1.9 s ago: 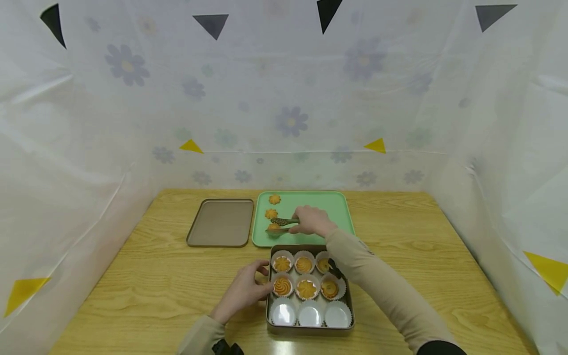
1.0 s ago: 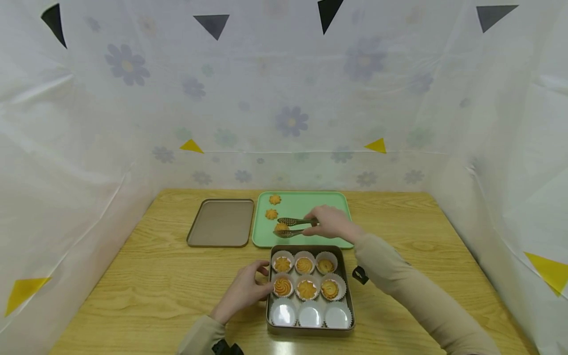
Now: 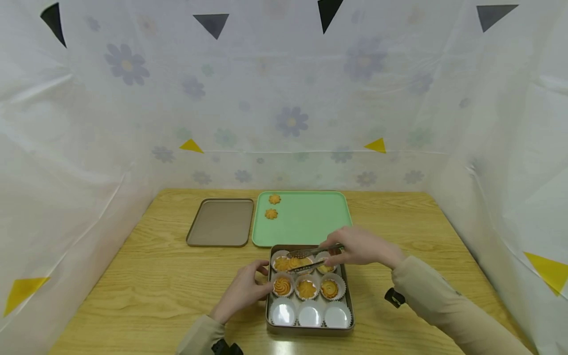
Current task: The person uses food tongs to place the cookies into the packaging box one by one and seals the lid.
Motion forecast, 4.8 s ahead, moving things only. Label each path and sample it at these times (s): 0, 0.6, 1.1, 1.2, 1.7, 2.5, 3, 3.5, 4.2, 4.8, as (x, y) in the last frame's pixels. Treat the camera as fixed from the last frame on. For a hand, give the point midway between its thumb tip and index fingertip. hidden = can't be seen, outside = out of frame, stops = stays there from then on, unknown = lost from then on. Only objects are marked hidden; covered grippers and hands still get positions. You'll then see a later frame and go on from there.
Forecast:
dark perforated food tongs: (311, 258) (305, 285) (303, 291) (302, 292) (301, 296) (299, 298) (299, 299) (301, 299) (305, 293) (306, 272)
golden swirl cookie: (294, 264) (289, 296) (286, 305) (285, 306) (285, 310) (283, 315) stops
right hand: (325, 258) (318, 282) (311, 290) (310, 291) (308, 292) (309, 293) (309, 293) (312, 295) (316, 291) (318, 273)

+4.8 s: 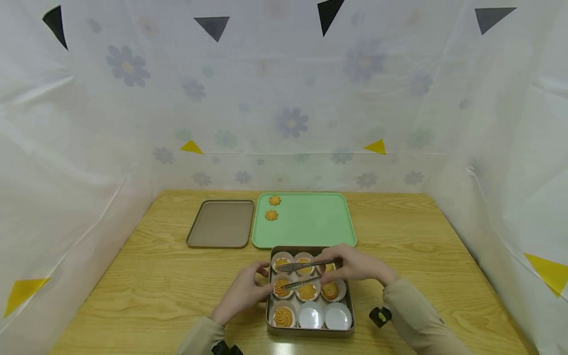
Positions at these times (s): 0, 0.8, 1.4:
dark perforated food tongs: (306, 273) (308, 229) (301, 218)
right hand: (318, 274) (316, 232) (307, 219)

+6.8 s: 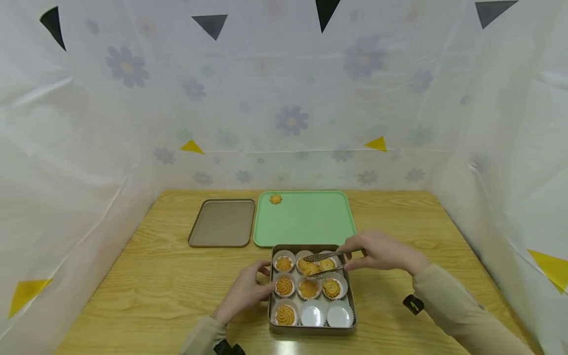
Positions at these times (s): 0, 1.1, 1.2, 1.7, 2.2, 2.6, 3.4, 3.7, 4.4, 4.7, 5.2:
dark perforated food tongs: (330, 263) (328, 295) (328, 296) (328, 300) (328, 300) (328, 300) (328, 300) (325, 300) (326, 300) (326, 300) (326, 285)
golden flower-shaped cookie: (311, 269) (312, 306) (312, 308) (313, 312) stops
right hand: (344, 262) (340, 292) (341, 292) (342, 295) (340, 295) (340, 295) (340, 296) (339, 297) (339, 295) (340, 295) (340, 283)

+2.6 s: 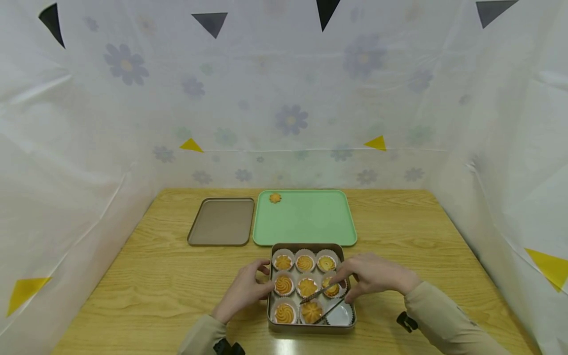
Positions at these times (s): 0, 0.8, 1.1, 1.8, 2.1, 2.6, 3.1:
dark perforated food tongs: (328, 299) (328, 299) (325, 298) (326, 299) (326, 299) (325, 284) (323, 228)
right hand: (340, 293) (339, 295) (338, 295) (339, 294) (339, 293) (339, 282) (330, 232)

